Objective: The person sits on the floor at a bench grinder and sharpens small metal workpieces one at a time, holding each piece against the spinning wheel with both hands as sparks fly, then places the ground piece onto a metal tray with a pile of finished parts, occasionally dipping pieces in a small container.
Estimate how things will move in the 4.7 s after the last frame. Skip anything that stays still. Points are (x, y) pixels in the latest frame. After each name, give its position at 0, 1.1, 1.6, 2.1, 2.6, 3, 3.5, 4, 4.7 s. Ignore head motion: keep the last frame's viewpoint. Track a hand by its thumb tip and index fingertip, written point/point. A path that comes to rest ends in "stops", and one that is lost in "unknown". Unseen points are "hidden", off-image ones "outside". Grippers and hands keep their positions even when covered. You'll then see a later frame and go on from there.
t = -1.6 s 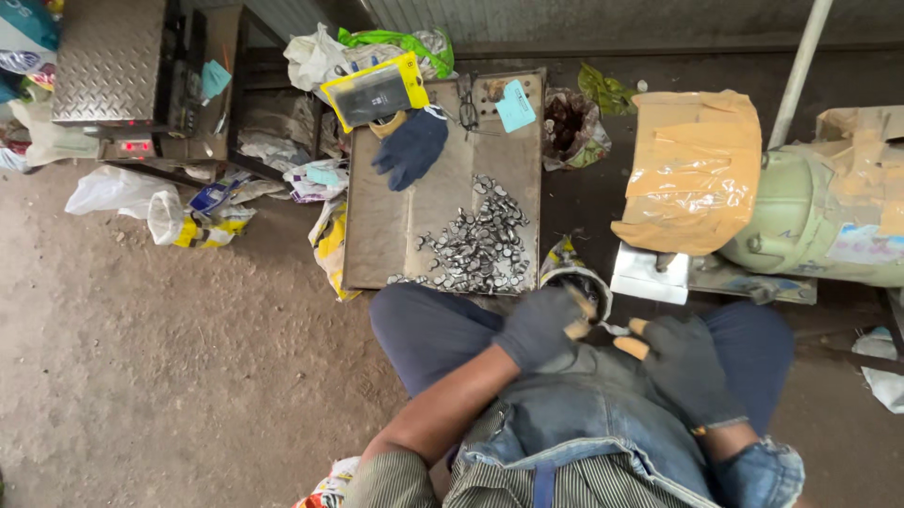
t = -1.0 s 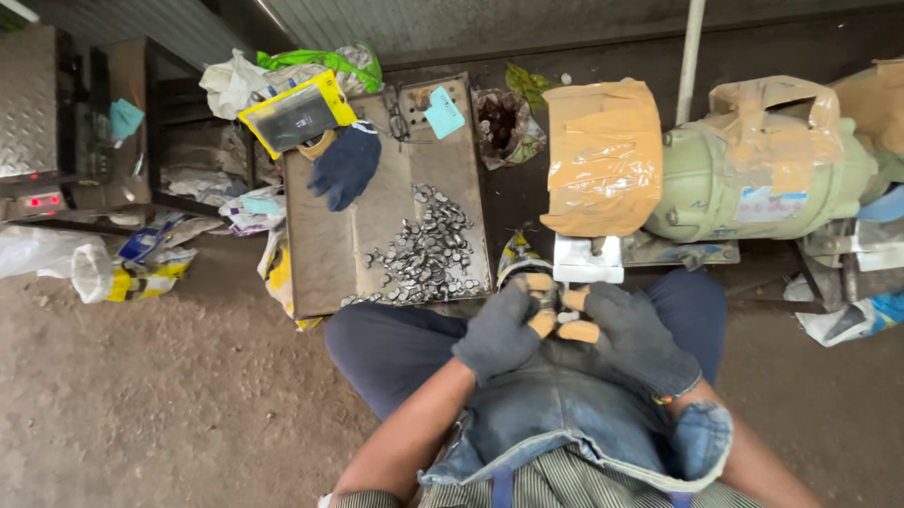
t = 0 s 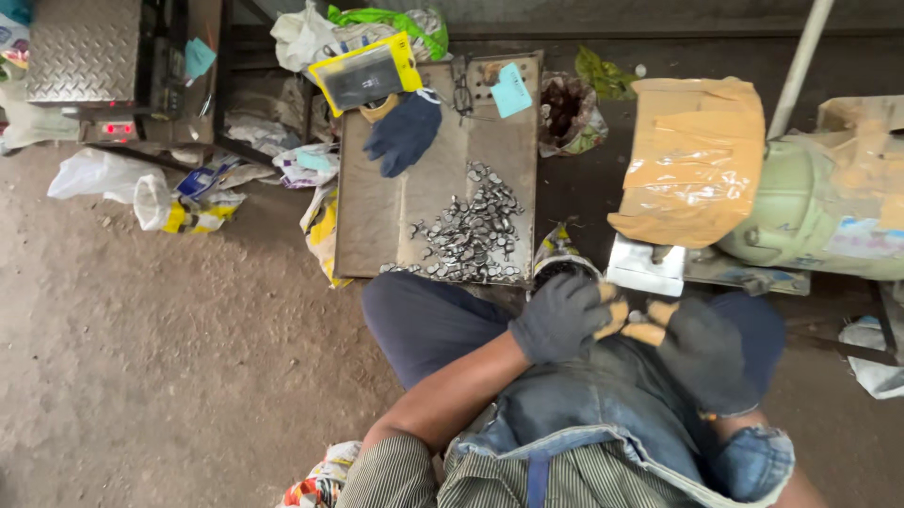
left hand: (601, 332)/(613, 312) (635, 264)/(634, 243) (635, 265)/(642, 246) (634, 259)/(631, 246) (520, 272)/(521, 260) (557, 278)/(561, 265) (640, 259)/(637, 248) (628, 280)/(630, 260) (550, 303)/(561, 280)
right hand: (638, 329)/(649, 308) (643, 280)/(668, 269) (650, 277)/(666, 261) (641, 270)/(668, 249) (617, 334)/(630, 317) (615, 335)/(637, 302) (647, 277)/(665, 260) (645, 287)/(664, 264) (607, 335)/(612, 310)

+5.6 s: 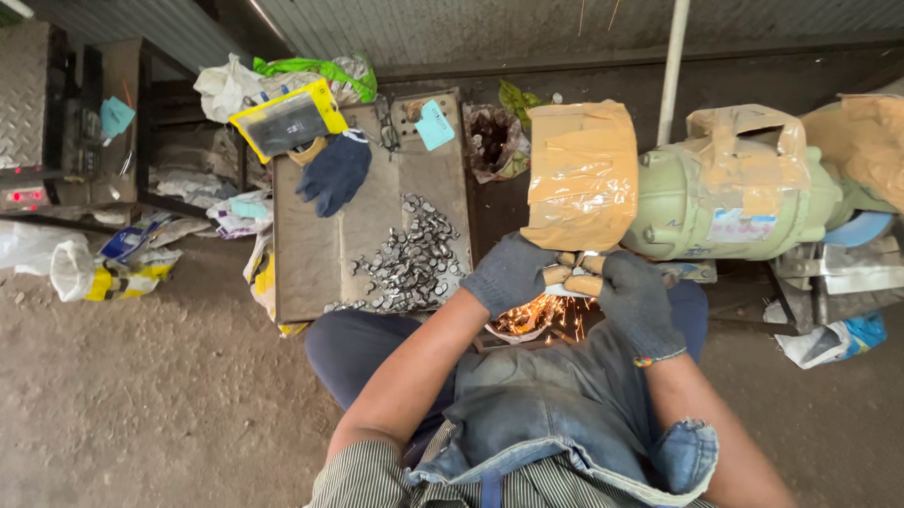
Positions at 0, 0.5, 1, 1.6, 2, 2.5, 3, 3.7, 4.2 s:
small metal workpiece: (578, 270) (572, 322) hidden hidden hidden hidden hidden hidden hidden
left hand: (561, 275)/(561, 258) (549, 337)/(563, 316) (477, 305)/(483, 287) (561, 277)/(547, 258) (561, 275)/(561, 262) (512, 330)/(523, 309) (452, 291)/(459, 273) (564, 275)/(562, 256) (564, 286)/(564, 269)
right hand: (577, 285)/(582, 261) (569, 335)/(585, 307) (549, 337)/(557, 313) (580, 286)/(592, 270) (573, 284)/(582, 262) (561, 346)/(568, 328) (546, 338)/(554, 324) (574, 284)/(592, 271) (575, 290)/(592, 268)

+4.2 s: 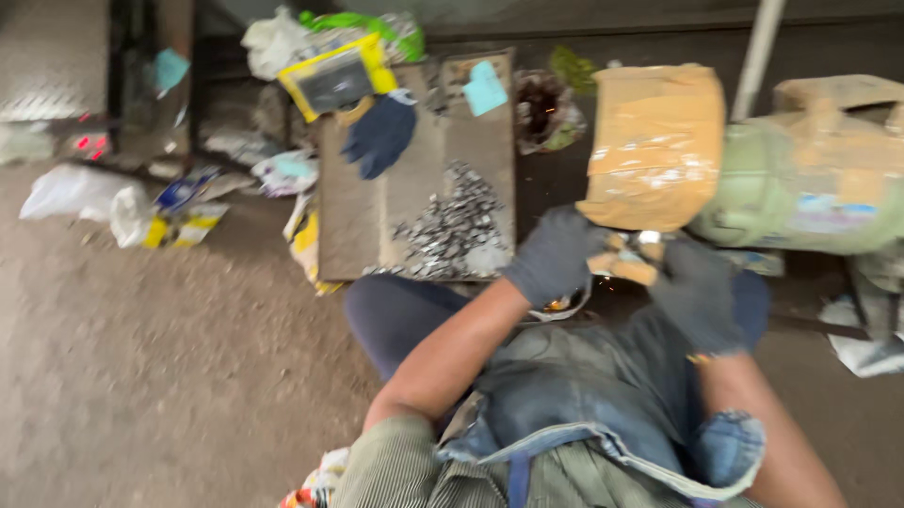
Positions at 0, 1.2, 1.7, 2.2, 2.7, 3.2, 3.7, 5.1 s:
small metal workpiece: hidden hidden hidden hidden (590, 293) (627, 253) (611, 306) hidden
left hand: (615, 266)/(616, 248) (611, 252)/(608, 228) (610, 254)/(611, 240) (489, 280)/(486, 268) (572, 284)/(574, 266) (614, 254)/(615, 239) (574, 324)/(589, 300) (609, 252)/(606, 241)
right hand: (625, 272)/(646, 250) (626, 265)/(645, 253) (620, 262)/(638, 242) (591, 324)/(602, 307) (593, 310)/(603, 283) (619, 268)/(635, 248) (612, 322)/(622, 299) (622, 258)/(634, 239)

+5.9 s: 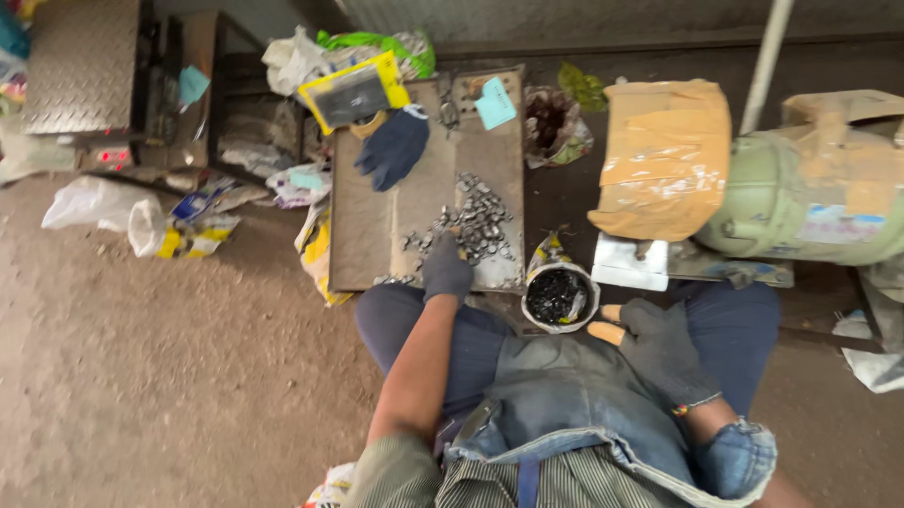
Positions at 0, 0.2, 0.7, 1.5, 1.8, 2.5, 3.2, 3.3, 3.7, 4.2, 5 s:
small metal workpiece: hidden (586, 298) (635, 261) hidden hidden hidden hidden hidden hidden hidden hidden
small metal workpiece: hidden hidden hidden hidden hidden (640, 262) (614, 320) hidden hidden hidden hidden
left hand: (466, 246)/(456, 222) (572, 290)/(576, 268) (620, 260)/(622, 244) (477, 275)/(476, 252) (478, 261)/(473, 242) (621, 258)/(630, 240) (577, 332)/(598, 309) (528, 296)/(544, 280) (522, 278)/(526, 257) (620, 258)/(621, 238) (559, 326)/(565, 298)
right hand: (596, 333)/(605, 315) (602, 320)/(611, 296) (630, 276)/(648, 261) (610, 335)/(623, 318) (603, 326)/(613, 301) (634, 273)/(651, 257) (618, 336)/(631, 311) (609, 338)/(621, 319) (602, 335)/(610, 307) (633, 277)/(652, 262) (613, 337)/(625, 317)

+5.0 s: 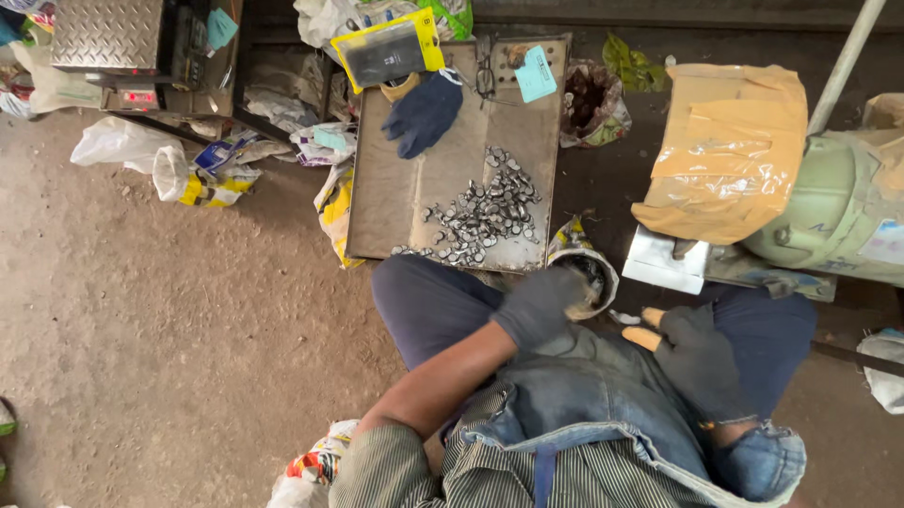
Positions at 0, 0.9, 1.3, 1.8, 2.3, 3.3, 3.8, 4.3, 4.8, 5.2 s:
small metal workpiece: hidden hidden (675, 261) (667, 299) hidden hidden hidden hidden hidden hidden
left hand: (578, 316)/(588, 289) (645, 313)/(668, 285) (658, 262)/(660, 242) (633, 312)/(641, 293) (510, 255)/(516, 239) (647, 269)/(648, 247) (655, 266)/(658, 231) (656, 258)/(665, 237) (654, 272)/(657, 256) (504, 259)/(501, 244)
right hand: (634, 334)/(649, 315) (667, 300)/(668, 277) (666, 276)/(684, 258) (657, 317)/(678, 294) (621, 329)/(635, 313) (666, 289)/(687, 270) (664, 283)/(688, 260) (669, 278)/(685, 261) (670, 275)/(691, 258) (630, 333)/(644, 314)

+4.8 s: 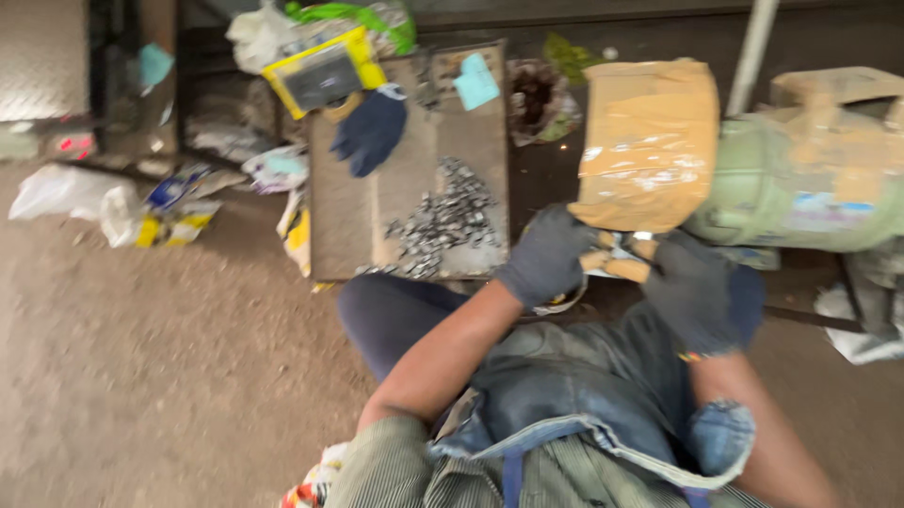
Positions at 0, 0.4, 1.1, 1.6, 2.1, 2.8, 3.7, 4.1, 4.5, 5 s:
small metal workpiece: hidden hidden hidden (620, 258) (629, 284) (621, 253) hidden hidden hidden hidden
small metal workpiece: hidden hidden hidden hidden hidden hidden hidden (587, 290) (626, 251) (623, 252)
left hand: (605, 263)/(607, 247) (466, 266)/(462, 252) (540, 293)/(544, 270) (605, 258)/(605, 237) (606, 305)/(622, 277) (606, 256)/(606, 236) (453, 251)/(437, 238) (572, 292)/(579, 281) (602, 247)/(610, 228) (607, 258)/(608, 241)
right hand: (621, 264)/(639, 246) (593, 324)/(604, 304) (577, 331)/(587, 284) (620, 278)/(641, 253) (625, 293)/(613, 289) (621, 264)/(631, 247) (580, 325)/(591, 306) (576, 321)/(581, 290) (620, 267)/(635, 246) (621, 264)/(629, 239)

